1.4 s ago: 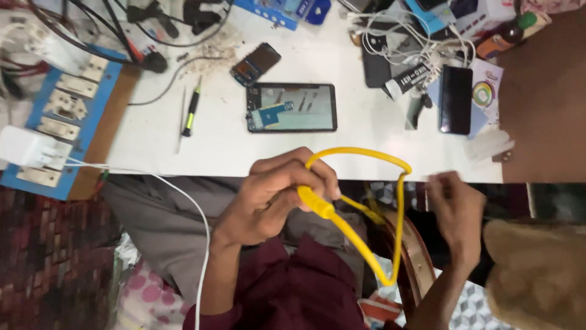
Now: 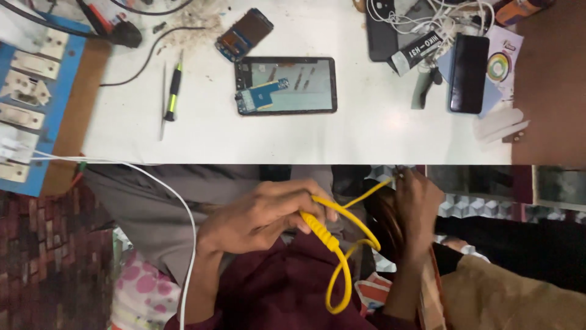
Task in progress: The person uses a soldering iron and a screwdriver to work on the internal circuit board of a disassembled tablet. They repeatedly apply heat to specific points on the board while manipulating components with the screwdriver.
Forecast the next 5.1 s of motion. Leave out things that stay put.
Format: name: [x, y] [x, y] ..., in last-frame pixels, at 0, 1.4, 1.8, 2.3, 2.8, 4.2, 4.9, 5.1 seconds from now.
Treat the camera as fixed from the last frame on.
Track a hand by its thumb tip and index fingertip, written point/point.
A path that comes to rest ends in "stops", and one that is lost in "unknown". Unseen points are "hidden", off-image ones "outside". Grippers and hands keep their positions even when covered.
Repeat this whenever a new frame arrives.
yellow soldering iron: [311, 223] [303, 246] [299, 154] [334, 129] [339, 96] [362, 116] [356, 119] [356, 121]
black and green screwdriver: [174, 89] [174, 89] [174, 89] [174, 89] [174, 89] [188, 97] [212, 92] [209, 99]
black tablet: [286, 85] [286, 85] [286, 85] [286, 85] [286, 94] [274, 105] stops
blue circuit board: [261, 95] [261, 95] [261, 95] [261, 95] [262, 99] [262, 109] stops
left hand: [301, 224]/[320, 218] [305, 234]/[305, 224] [307, 187]/[325, 172] [318, 172]/[307, 137] [273, 131]/[280, 109] [190, 114]/[180, 112] [204, 86]/[212, 81] [197, 91]/[206, 88]
right hand: [401, 178]/[404, 173] [333, 252]/[330, 242] [314, 161]/[323, 118] [332, 126]/[329, 112] [328, 97]/[333, 80] [368, 108]/[362, 114] [355, 108]/[354, 112] [353, 108]/[352, 117]

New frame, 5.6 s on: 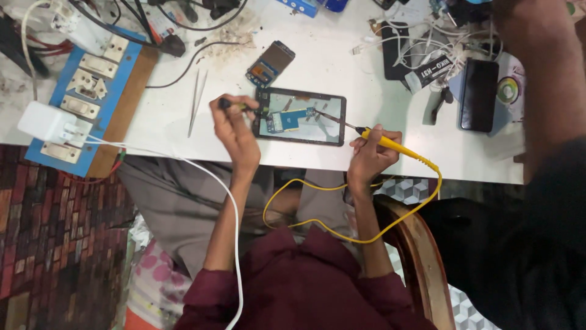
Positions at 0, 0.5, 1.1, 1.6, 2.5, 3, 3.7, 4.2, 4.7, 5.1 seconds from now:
black and green screwdriver: [241, 107] [247, 108] [244, 114] [249, 108] [243, 113] [242, 103] [288, 95] [287, 95] [287, 101] [285, 102]
blue circuit board: [289, 120] [289, 120] [289, 120] [289, 120] [289, 120] [290, 111] [305, 109] [301, 109] [296, 115] [296, 115]
left hand: [235, 103]/[240, 100] [239, 101]/[245, 101] [235, 109]/[241, 109] [241, 101]/[247, 102] [237, 109]/[242, 109] [234, 100]/[240, 98] [280, 89]/[287, 89] [284, 92]/[290, 91] [282, 96]/[288, 96] [281, 94]/[287, 96]
right hand: [376, 126]/[375, 135] [377, 125]/[377, 135] [379, 125]/[377, 135] [377, 127]/[375, 137] [377, 128]/[375, 138] [377, 131]/[375, 141] [380, 133]/[378, 144] [384, 134]/[380, 143] stops

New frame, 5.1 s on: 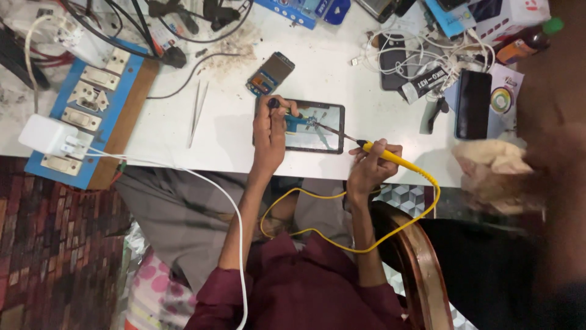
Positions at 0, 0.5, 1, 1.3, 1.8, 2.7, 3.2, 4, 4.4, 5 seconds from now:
yellow soldering iron: [378, 151] [376, 146] [379, 136] [381, 127] [377, 135] stops
left hand: [281, 103]/[286, 105] [284, 109]/[289, 111] [295, 102]/[300, 106] [289, 107]/[296, 112] [283, 103]/[293, 106] [276, 99]/[286, 104] [271, 98]/[284, 100] stops
right hand: [383, 138]/[378, 147] [382, 132]/[377, 141] [372, 120]/[372, 131] [372, 115]/[374, 126] [374, 119]/[374, 132] [387, 125]/[384, 139] [383, 125]/[381, 139] stops

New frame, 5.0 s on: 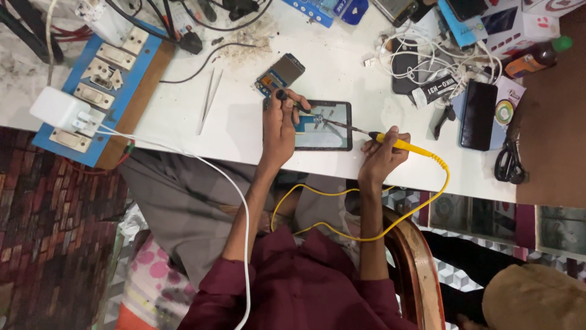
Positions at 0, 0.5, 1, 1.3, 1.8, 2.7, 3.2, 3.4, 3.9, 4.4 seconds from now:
yellow soldering iron: [389, 140] [389, 138] [391, 143] [394, 144] [373, 114] [350, 85] [339, 76] [338, 74] [342, 80] [347, 82]
black and green screwdriver: [294, 103] [294, 100] [298, 103] [301, 106] [348, 119] [334, 89] [324, 83] [323, 82] [326, 87] [331, 88]
left hand: [288, 95]/[299, 99] [289, 93]/[298, 98] [293, 94]/[301, 97] [296, 96]/[305, 102] [366, 121]/[360, 110] [360, 88]/[352, 88] [343, 77]/[347, 84] [344, 77]/[346, 83] [350, 81]/[352, 87] [353, 86]/[356, 89]
right hand: [396, 127]/[389, 140] [395, 126]/[389, 139] [393, 131]/[388, 141] [391, 129]/[389, 143] [351, 114]/[362, 114] [463, 112]/[501, 117] [465, 107]/[496, 121] [463, 106]/[494, 123] [468, 103]/[498, 121] [467, 106]/[503, 121]

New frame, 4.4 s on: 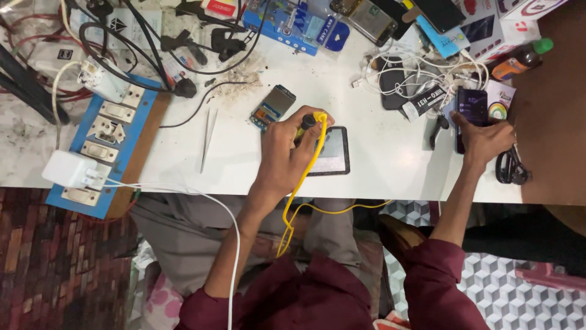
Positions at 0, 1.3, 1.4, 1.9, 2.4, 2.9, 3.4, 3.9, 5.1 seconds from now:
yellow soldering iron: [319, 119] [339, 147] [342, 149] [360, 150] [373, 148] [370, 142] [372, 144] [372, 144] [382, 156]
black and green screwdriver: [305, 126] [320, 153] [323, 154] [286, 159] [249, 131] [242, 138] [224, 164] [235, 168] [245, 143]
left hand: [323, 123]/[329, 123] [338, 155]/[344, 144] [340, 159]/[337, 139] [283, 150]/[295, 157] [237, 126]/[248, 124] [226, 132]/[239, 133] [206, 159]/[229, 166] [204, 164]/[234, 167] [239, 138]/[248, 141]
right hand: [453, 117]/[491, 128] [331, 160]/[333, 147] [332, 164]/[335, 151] [343, 138]/[349, 148] [364, 134]/[362, 150] [357, 131]/[362, 149] [360, 131]/[364, 153] [360, 129]/[367, 153] [382, 139]/[376, 153]

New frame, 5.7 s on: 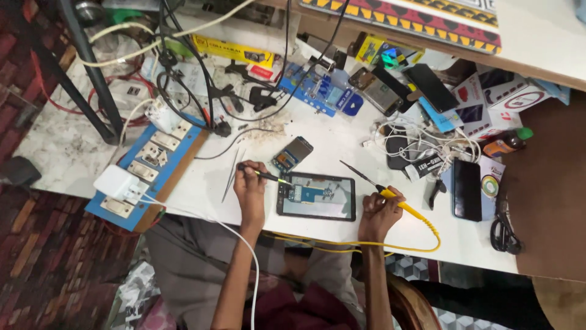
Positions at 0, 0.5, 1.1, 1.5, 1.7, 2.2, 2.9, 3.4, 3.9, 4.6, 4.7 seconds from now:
yellow soldering iron: [388, 193] [386, 196] [378, 196] [386, 208] [384, 209] [384, 207] [385, 209] [381, 203] [385, 209] stops
right hand: [404, 198]/[388, 190] [402, 191]/[384, 192] [379, 194]/[371, 188] [393, 196]/[382, 205] [386, 195]/[379, 205] [393, 197]/[380, 202] [395, 200]/[380, 201] [385, 200]/[379, 195] [394, 199]/[382, 206] stops

